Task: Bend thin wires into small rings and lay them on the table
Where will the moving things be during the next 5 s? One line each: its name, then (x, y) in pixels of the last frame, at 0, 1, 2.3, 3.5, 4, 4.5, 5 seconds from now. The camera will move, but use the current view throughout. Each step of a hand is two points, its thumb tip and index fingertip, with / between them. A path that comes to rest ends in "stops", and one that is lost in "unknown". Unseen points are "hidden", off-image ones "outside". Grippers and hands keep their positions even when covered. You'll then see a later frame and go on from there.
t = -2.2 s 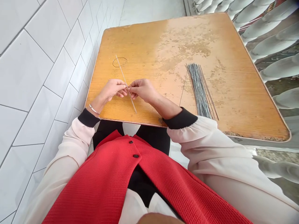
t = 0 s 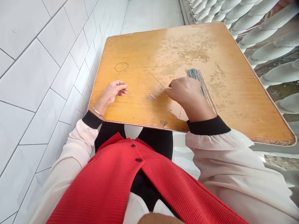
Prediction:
thin metal wire: hidden hidden hidden (128, 74) (127, 78) (130, 95) (133, 97)
left hand: (126, 86)/(125, 88) (113, 80)/(110, 85) (121, 71)/(124, 72) (113, 78)/(117, 79) (120, 89)/(120, 90) (122, 82)/(121, 84) (125, 81)/(125, 84)
right hand: (163, 91)/(172, 90) (144, 88)/(140, 91) (146, 72)/(147, 76) (139, 80)/(136, 81) (136, 80)/(136, 78) (143, 82)/(149, 86) (143, 85)/(142, 89)

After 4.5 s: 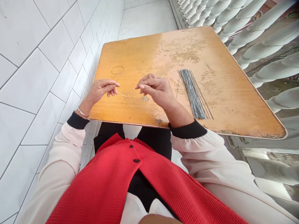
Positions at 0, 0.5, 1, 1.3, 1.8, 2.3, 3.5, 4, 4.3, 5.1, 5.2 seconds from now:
thin metal wire: (126, 96) (130, 98) (125, 98) (125, 94) (125, 94) (124, 82) (126, 75) (124, 80) (125, 76) (126, 80) (126, 80)
left hand: (118, 84)/(117, 86) (121, 84)/(122, 86) (123, 87)/(124, 91) (127, 92)/(122, 96) (125, 95)/(117, 98) (124, 94)/(118, 97) (125, 93)/(126, 94) (126, 95)/(127, 98) (124, 96)/(128, 97) (126, 100)/(127, 103) (125, 100)/(127, 103)
right hand: (137, 83)/(143, 87) (138, 87)/(138, 90) (133, 90)/(129, 90) (130, 93)/(125, 93) (125, 97)/(123, 100) (130, 94)/(124, 91) (127, 91)/(128, 91) (130, 91)/(131, 91) (134, 83)/(132, 91) (130, 89)/(129, 93) (130, 88)/(130, 92)

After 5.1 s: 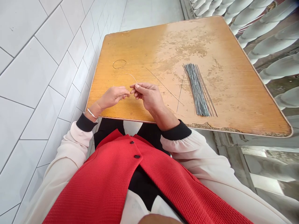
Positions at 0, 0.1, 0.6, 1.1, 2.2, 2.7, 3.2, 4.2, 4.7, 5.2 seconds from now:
thin metal wire: (128, 74) (128, 75) (126, 69) (128, 73) (125, 100) (126, 102) (131, 97) (127, 94) (132, 70) (130, 94)
left hand: (127, 95)/(128, 99) (127, 95)/(128, 98) (110, 80)/(109, 78) (118, 74)/(119, 84) (123, 79)/(122, 87) (127, 81)/(120, 90) (125, 80)/(124, 89) (119, 77)/(121, 85) (123, 84)/(127, 86) (122, 86)/(122, 87)
right hand: (132, 84)/(131, 88) (132, 83)/(131, 87) (137, 79)/(136, 84) (135, 82)/(134, 85) (131, 82)/(130, 88) (129, 84)/(131, 92) (135, 76)/(134, 85) (133, 80)/(132, 86) (134, 85)/(132, 86) (133, 83)/(133, 85)

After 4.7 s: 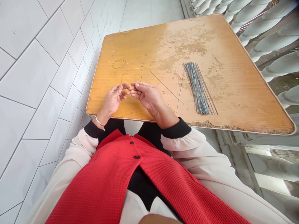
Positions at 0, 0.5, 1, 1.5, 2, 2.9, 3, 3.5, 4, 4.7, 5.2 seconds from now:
thin metal wire: (132, 70) (131, 93) (130, 93) (130, 96) (130, 94) (128, 90) (126, 71) (124, 67) stops
left hand: (123, 84)/(126, 86) (122, 86)/(122, 87) (123, 85)/(122, 87) (123, 88)/(124, 88) (123, 86)/(122, 86) (122, 83)/(120, 84) (122, 78)/(120, 80) (112, 82)/(113, 83) (117, 84)/(123, 80) (121, 82)/(121, 75) (129, 85)/(132, 81)
right hand: (134, 85)/(132, 85) (133, 82)/(133, 84) (134, 78)/(133, 84) (135, 78)/(136, 84) (135, 79)/(134, 85) (138, 77)/(137, 82) (137, 78)/(137, 81) (133, 86)/(129, 83) (131, 86)/(127, 80) (136, 79)/(136, 73) unknown

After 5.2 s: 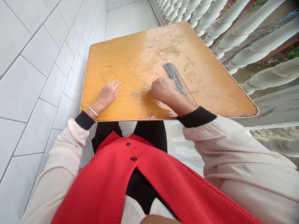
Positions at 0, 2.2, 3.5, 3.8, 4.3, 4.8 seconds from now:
thin metal wire: hidden (126, 79) (120, 64) (116, 66) (116, 69) (114, 69)
left hand: (118, 89)/(121, 85) (98, 79)/(102, 82) (108, 72)/(108, 76) (106, 72)/(107, 75) (106, 76)/(109, 79) (105, 77)/(108, 82)

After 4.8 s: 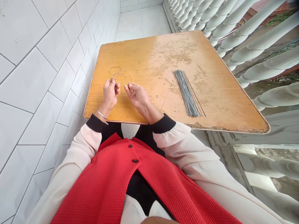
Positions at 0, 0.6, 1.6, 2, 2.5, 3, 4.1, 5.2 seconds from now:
thin metal wire: (124, 70) (123, 73) (128, 80) (127, 75) (127, 74) (125, 86) (130, 79) (130, 80)
left hand: (114, 77)/(115, 82) (113, 80)/(114, 86) (123, 86)/(123, 92) (119, 81)/(120, 90) (118, 79)/(119, 90) (120, 83)/(119, 85) (126, 95)/(122, 97) (111, 79)/(119, 79)
right hand: (128, 85)/(131, 84) (126, 91)/(127, 88) (136, 72)/(130, 83) (138, 71)/(132, 81) (139, 76)/(135, 77) (134, 94)/(131, 95) (133, 94)/(130, 96) (128, 97)/(124, 100)

